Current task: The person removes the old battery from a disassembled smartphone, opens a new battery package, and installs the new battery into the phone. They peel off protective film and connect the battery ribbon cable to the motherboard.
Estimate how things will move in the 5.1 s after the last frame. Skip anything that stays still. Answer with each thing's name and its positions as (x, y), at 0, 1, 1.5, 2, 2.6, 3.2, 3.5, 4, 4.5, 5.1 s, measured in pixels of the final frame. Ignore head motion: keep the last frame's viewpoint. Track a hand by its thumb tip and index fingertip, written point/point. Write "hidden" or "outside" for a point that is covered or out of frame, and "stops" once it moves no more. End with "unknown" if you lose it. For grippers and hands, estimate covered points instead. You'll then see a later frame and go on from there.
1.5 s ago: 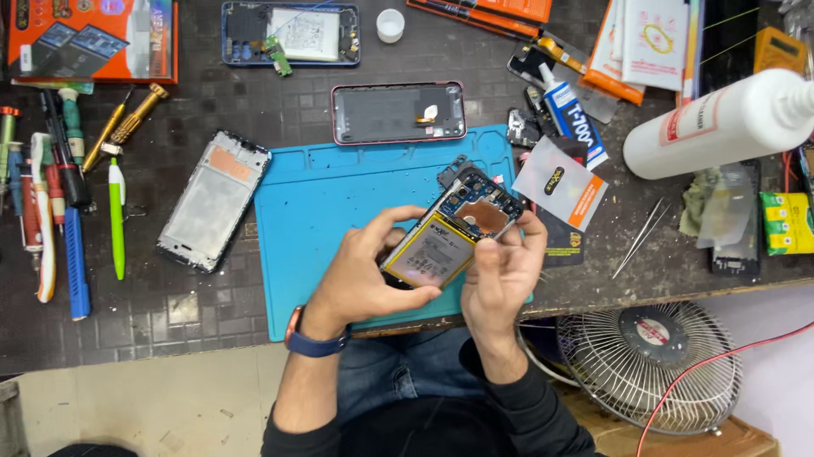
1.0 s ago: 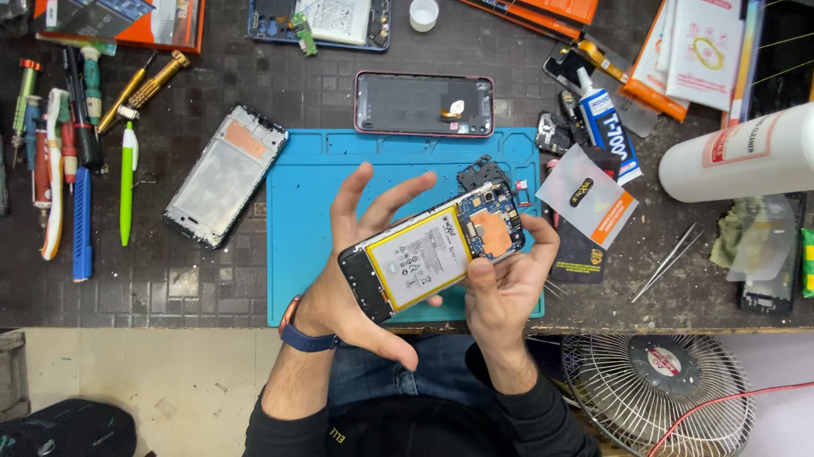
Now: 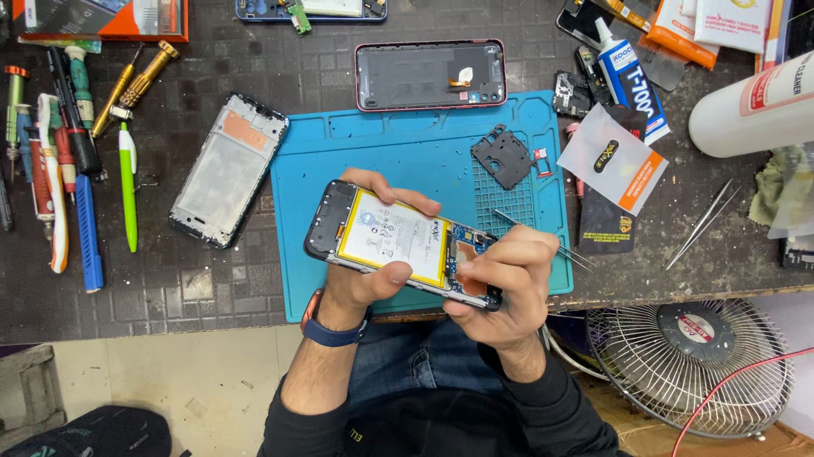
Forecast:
left hand: (413, 267)/(388, 195) (418, 244)/(393, 188) (420, 247)/(396, 191) (419, 251)/(395, 192) (420, 252)/(398, 192) (421, 255)/(399, 194) (423, 255)/(400, 195) (426, 250)/(400, 194) (427, 258)/(401, 195) (426, 257)/(400, 194)

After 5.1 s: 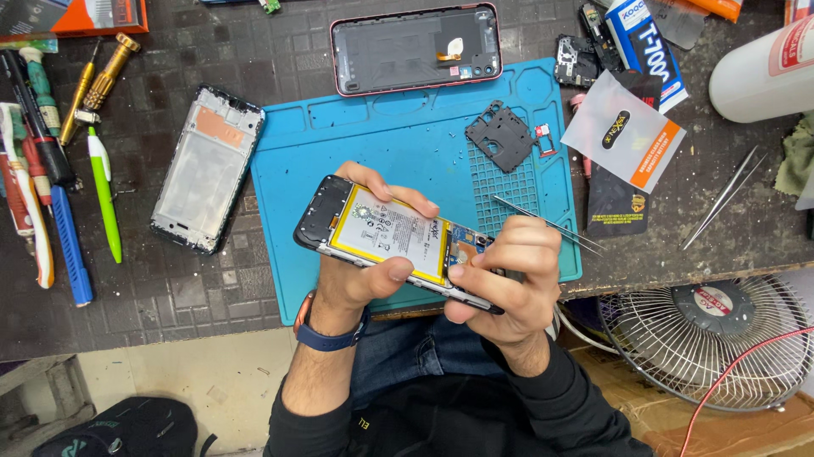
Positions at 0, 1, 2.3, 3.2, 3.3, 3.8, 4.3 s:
left hand: (412, 266)/(384, 195) (412, 284)/(386, 203) (413, 277)/(390, 197) (417, 270)/(392, 195) (417, 271)/(392, 195) (417, 270)/(392, 194) (429, 295)/(358, 219)
right hand: (437, 320)/(454, 272) (420, 302)/(467, 282) (424, 309)/(464, 281) (424, 305)/(468, 274) (424, 306)/(468, 273) (426, 306)/(464, 276) (480, 287)/(523, 198)

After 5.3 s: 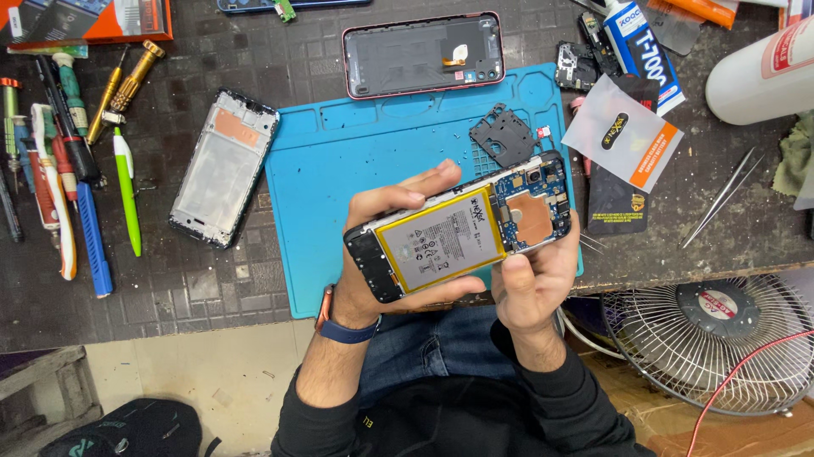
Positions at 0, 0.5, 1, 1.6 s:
opened smartphone with yellow-edged battery: (458, 227) (454, 232) (438, 250) (426, 249)
left hand: (477, 291)/(422, 200) (470, 297)/(416, 199) (446, 302)/(402, 207) (423, 277)/(392, 203)
right hand: (517, 260)/(543, 195) (517, 265)/(538, 202) (530, 281)/(514, 228) (530, 287)/(497, 224)

